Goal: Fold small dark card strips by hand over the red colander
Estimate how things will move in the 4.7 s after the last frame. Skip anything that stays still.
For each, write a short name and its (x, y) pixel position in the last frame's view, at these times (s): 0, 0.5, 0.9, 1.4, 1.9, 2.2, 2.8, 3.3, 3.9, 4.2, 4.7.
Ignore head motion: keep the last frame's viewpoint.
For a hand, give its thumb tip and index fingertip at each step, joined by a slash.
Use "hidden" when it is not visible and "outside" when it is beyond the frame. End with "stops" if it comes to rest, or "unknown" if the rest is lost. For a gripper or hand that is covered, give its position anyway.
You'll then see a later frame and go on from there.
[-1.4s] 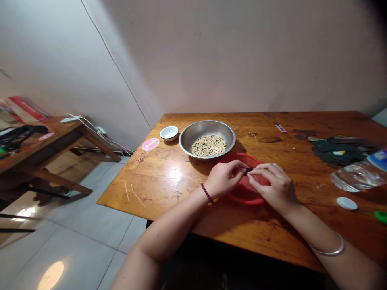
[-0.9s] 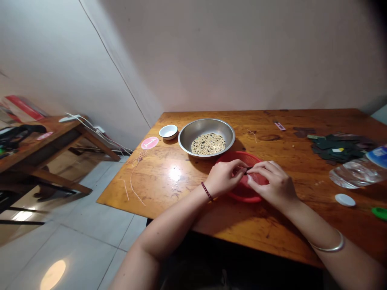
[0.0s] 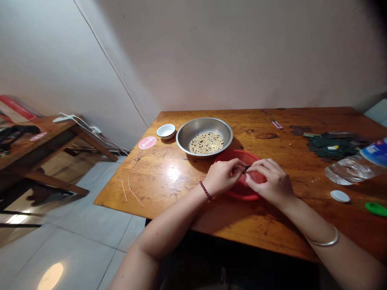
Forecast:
right hand: (248, 174)/(248, 172) (248, 174)/(248, 173) (249, 172)/(248, 171) (249, 171)/(248, 171) (249, 171)/(248, 171) (248, 171)/(248, 171) (247, 173)/(247, 173) (249, 171)/(248, 171) (248, 171)/(247, 172) (251, 167)/(249, 168) (249, 166)/(248, 168)

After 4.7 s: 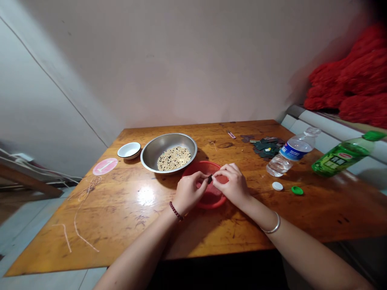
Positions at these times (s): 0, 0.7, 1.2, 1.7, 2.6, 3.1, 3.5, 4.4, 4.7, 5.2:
right hand: (214, 178)/(213, 180) (213, 179)/(212, 180) (213, 179)/(212, 180) (214, 175)/(214, 177) (210, 181)/(210, 173) (210, 181)/(206, 175) stops

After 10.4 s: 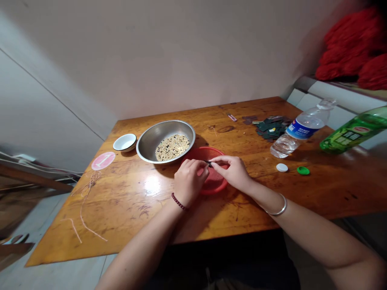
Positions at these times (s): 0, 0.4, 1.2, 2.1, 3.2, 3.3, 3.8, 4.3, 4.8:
left hand: (206, 167)/(206, 167) (206, 167)/(206, 167) (195, 158)/(195, 160) (205, 167)/(205, 166) (211, 168)/(209, 167) stops

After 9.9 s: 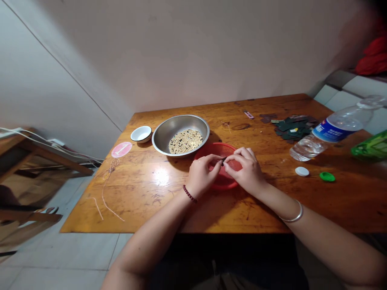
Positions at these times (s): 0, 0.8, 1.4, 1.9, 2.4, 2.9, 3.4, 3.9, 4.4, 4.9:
small dark card strip: (223, 161) (222, 159) (222, 158) (220, 161) (217, 160) (219, 161) (219, 162) (221, 163) (210, 151) (219, 159)
left hand: (221, 163)/(225, 160) (220, 162)/(223, 160) (219, 159)/(221, 157) (217, 163)/(220, 161) (213, 161)/(216, 159) (218, 162)/(222, 161) (217, 164)/(221, 163) (217, 164)/(220, 164) (207, 154)/(209, 153) (194, 146)/(194, 143)
right hand: (227, 162)/(226, 163) (227, 162)/(227, 162) (234, 154)/(234, 154) (227, 159)/(227, 160) (226, 156)/(227, 157) (222, 161)/(223, 161) (221, 164)/(218, 161) (220, 165)/(222, 159) (224, 158)/(224, 159) (223, 161)/(224, 162)

